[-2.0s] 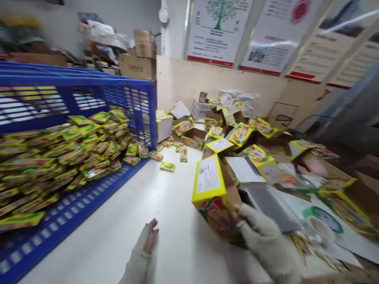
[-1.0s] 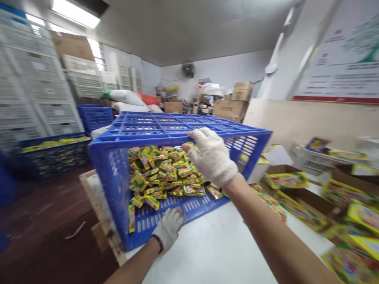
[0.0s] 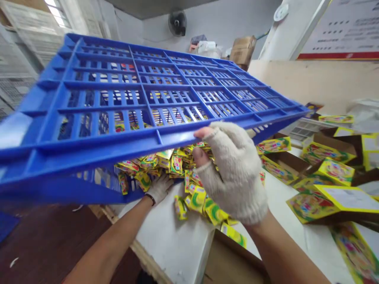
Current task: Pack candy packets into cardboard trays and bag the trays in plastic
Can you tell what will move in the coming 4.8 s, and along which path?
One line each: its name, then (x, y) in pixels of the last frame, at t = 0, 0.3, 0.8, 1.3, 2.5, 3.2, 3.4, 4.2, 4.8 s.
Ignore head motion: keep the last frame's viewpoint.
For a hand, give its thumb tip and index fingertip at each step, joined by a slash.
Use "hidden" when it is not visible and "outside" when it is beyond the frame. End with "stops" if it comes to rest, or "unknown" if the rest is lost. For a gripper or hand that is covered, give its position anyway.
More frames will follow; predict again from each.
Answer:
yellow printed cardboard tray: (234, 262) (234, 262) (234, 262) outside outside stops
stack of yellow candy packets: hidden hidden hidden hidden (206, 237) (185, 233) (188, 234) (175, 236) (164, 248)
left hand: (170, 186)/(174, 181) (169, 185)/(175, 180) (171, 207)/(174, 198) (175, 217)/(179, 209) unknown
right hand: (200, 149)/(192, 136) (175, 118)/(172, 103) (212, 187)/(210, 165) (263, 260)/(248, 247) (212, 228)/(209, 234) (189, 224)/(187, 212) (190, 219)/(189, 211) (175, 246)/(175, 233) (168, 257)/(167, 231)

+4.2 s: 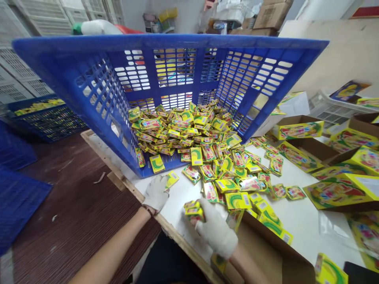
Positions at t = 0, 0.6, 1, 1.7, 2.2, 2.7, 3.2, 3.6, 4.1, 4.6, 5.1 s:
yellow printed cardboard tray: (261, 252) (261, 252) (261, 252) (273, 273) (267, 265) (266, 270) (273, 264) (268, 267) stops
stack of yellow candy packets: (194, 210) (184, 219) (188, 216) (255, 283) (242, 273) (243, 260) (249, 266) (252, 256) (243, 246) (243, 248) (259, 263)
left hand: (172, 189)/(171, 180) (195, 180)/(197, 176) (187, 190)/(189, 186) (246, 206)/(245, 209) (243, 209)/(241, 211) (240, 206)/(243, 207) (246, 227)/(246, 230) outside/(246, 267) outside/(243, 267) outside/(250, 269) (223, 214)/(230, 212)
right hand: (195, 218)/(194, 207) (188, 226)/(185, 205) (193, 232)/(189, 194) outside/(244, 263) (244, 281)/(244, 273) (249, 242)/(244, 232) (253, 279)/(250, 270) (264, 240)/(259, 235) (247, 232)/(241, 218) (244, 230)/(236, 225) (299, 231)/(285, 214)

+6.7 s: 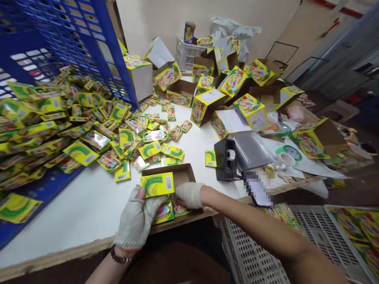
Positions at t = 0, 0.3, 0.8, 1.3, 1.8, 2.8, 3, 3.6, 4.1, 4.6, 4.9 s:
yellow candy packet: (158, 184) (160, 182) (176, 191) (179, 192) stops
yellow candy packet: hidden hidden hidden (114, 179) (158, 166) (173, 180) (178, 177) stops
yellow candy packet: (211, 159) (211, 159) (211, 159) (211, 159) (211, 159) (211, 159) (211, 159) (202, 159) (192, 160) (157, 195) (157, 195)
left hand: (147, 186)/(150, 177) (159, 185)/(158, 177) (136, 177)/(134, 171) (109, 180)/(116, 177) (148, 174)/(147, 175) (188, 203)/(183, 194) (188, 199)/(184, 192) (195, 200)/(189, 184) (153, 156)/(155, 146) unknown
right hand: (182, 198)/(179, 196) (171, 174)/(173, 181) (183, 186)/(182, 185) (182, 192)/(178, 186) (165, 177)/(161, 173) (176, 177)/(174, 176) (185, 165)/(182, 164) (202, 163)/(208, 153) (200, 160)/(194, 156) (162, 189)/(163, 190) (162, 173)/(161, 168)

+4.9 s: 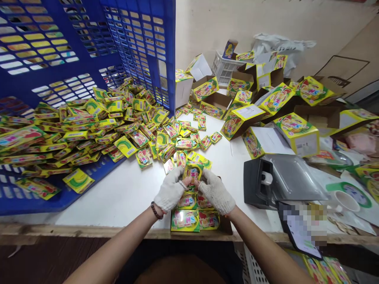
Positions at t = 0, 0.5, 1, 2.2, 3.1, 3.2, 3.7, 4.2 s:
yellow candy packet: (192, 174) (187, 186) (182, 185) hidden (186, 185) stops
yellow candy packet: hidden hidden hidden (196, 189) (210, 216) (208, 218) (206, 221) (209, 221)
left hand: (192, 177)/(190, 171) (176, 168)/(178, 166) (164, 159)/(161, 152) (203, 196)/(200, 186) (199, 227)/(195, 225) (199, 223)/(192, 223) (183, 161)/(179, 153) (188, 170)/(184, 162)
right hand: (194, 179)/(192, 175) (198, 183)/(193, 179) (193, 189)/(186, 181) (204, 195)/(203, 197) (219, 206)/(215, 201) (219, 212)/(216, 209) (211, 217)/(209, 215) (206, 176)/(205, 175)

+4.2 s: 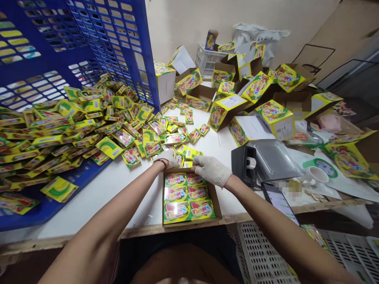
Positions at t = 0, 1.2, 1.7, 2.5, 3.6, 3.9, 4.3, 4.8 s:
yellow candy packet: (190, 153) (205, 150) (198, 166) (199, 178) stops
yellow candy packet: hidden (195, 164) (194, 164) (193, 163) (189, 196) (189, 182) (182, 186) (176, 193)
yellow candy packet: hidden (160, 161) (160, 161) (160, 161) (149, 162) (155, 176) (158, 178) (166, 175)
left hand: (178, 164)/(173, 158) (198, 187)/(197, 187) (194, 172)/(199, 172) (208, 198)/(207, 183) (153, 164)/(149, 154) (157, 179)/(154, 164) (159, 180)/(160, 165) (167, 182)/(163, 165)
right hand: (194, 168)/(194, 168) (211, 152)/(207, 151) (205, 168)/(199, 164) (204, 165)/(196, 162) (191, 211)/(193, 195) (194, 188)/(193, 187) (194, 185)/(190, 191) (181, 194)/(178, 192)

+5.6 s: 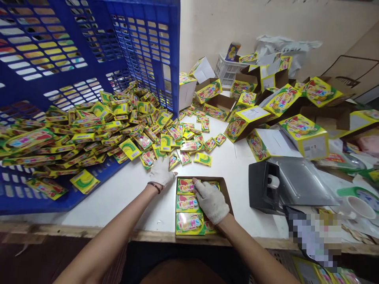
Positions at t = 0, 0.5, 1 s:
yellow candy packet: (172, 161) (168, 162) (205, 182)
left hand: (174, 170)/(170, 163) (171, 168)/(164, 162) (189, 189)/(198, 175)
right hand: (195, 189)/(193, 180) (188, 198)/(185, 187) (214, 172)/(207, 166)

